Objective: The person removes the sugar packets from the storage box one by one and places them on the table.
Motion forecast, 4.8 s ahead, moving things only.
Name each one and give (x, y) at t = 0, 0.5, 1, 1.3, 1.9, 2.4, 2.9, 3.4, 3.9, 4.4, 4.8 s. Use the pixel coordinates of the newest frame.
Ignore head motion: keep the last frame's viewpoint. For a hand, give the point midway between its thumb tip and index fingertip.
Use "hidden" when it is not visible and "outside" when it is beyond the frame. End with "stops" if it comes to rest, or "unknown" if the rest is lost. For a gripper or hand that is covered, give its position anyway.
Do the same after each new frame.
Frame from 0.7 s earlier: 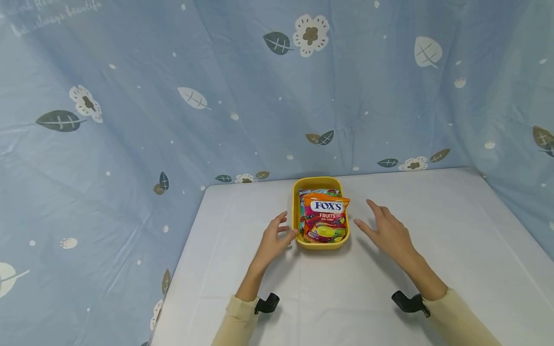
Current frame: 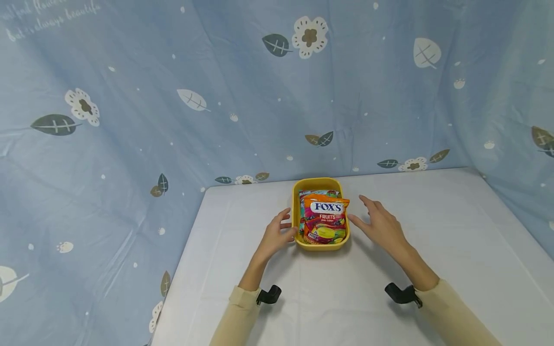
right hand: (356, 208) (350, 204) (342, 203) (338, 203) (332, 208) (330, 211) (327, 215) (326, 214) (325, 216) (326, 209) (327, 206)

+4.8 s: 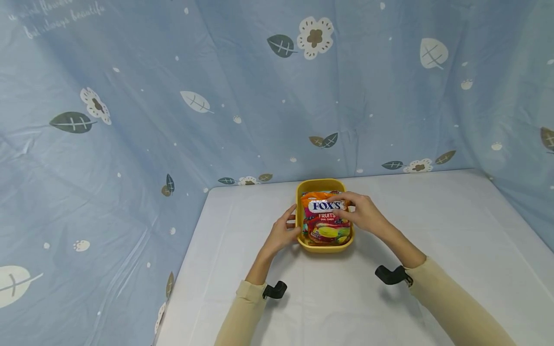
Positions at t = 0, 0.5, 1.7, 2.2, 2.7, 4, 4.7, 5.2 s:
orange and red Fox's Fruits candy packet: (328, 218) (332, 210) (336, 208) (336, 208) (337, 208) (348, 195) (357, 189) (362, 185)
right hand: (331, 207) (337, 198) (342, 202) (338, 205) (339, 204) (351, 191) (360, 185) (366, 180)

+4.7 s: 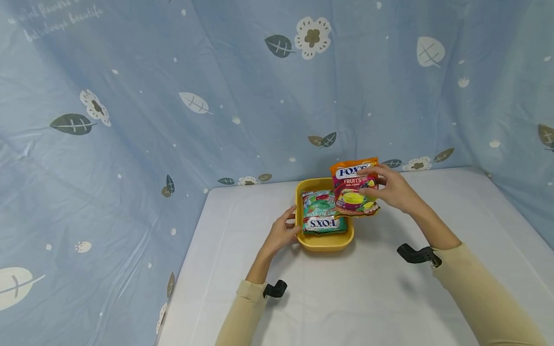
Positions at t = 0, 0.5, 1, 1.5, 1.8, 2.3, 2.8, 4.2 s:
orange and red Fox's Fruits candy packet: (356, 187) (361, 183) (367, 184) (372, 185) (374, 186) (375, 188) (371, 192) (364, 197)
right hand: (358, 183) (365, 179) (371, 178) (377, 179) (380, 180) (379, 182) (375, 185) (367, 190)

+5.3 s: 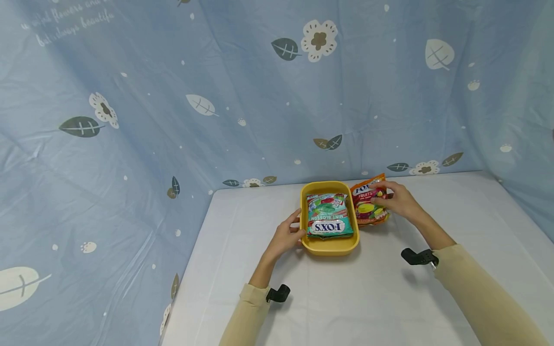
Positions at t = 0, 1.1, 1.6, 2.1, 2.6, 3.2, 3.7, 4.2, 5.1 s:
right hand: (371, 193) (373, 192) (375, 194) (378, 197) (382, 202) (384, 205) (384, 206) (384, 205) (375, 205)

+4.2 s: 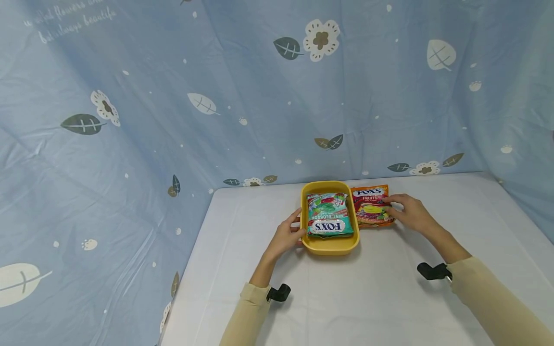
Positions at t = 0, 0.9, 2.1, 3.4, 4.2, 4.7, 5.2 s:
right hand: (385, 205) (375, 205) (356, 202) (339, 203) (328, 201) stops

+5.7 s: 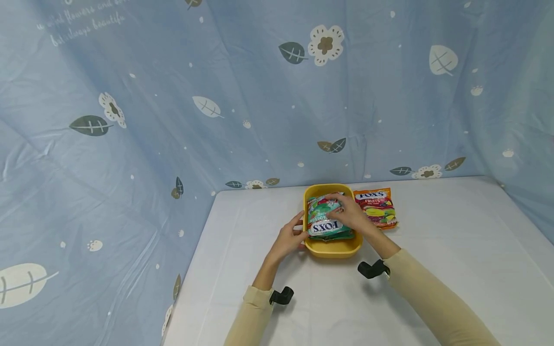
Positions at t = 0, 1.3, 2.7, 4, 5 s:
green Fox's mint candy packet: (326, 215) (326, 214) (329, 212) (332, 207) (354, 201)
right hand: (326, 206) (325, 207) (328, 205) (332, 198) (353, 192)

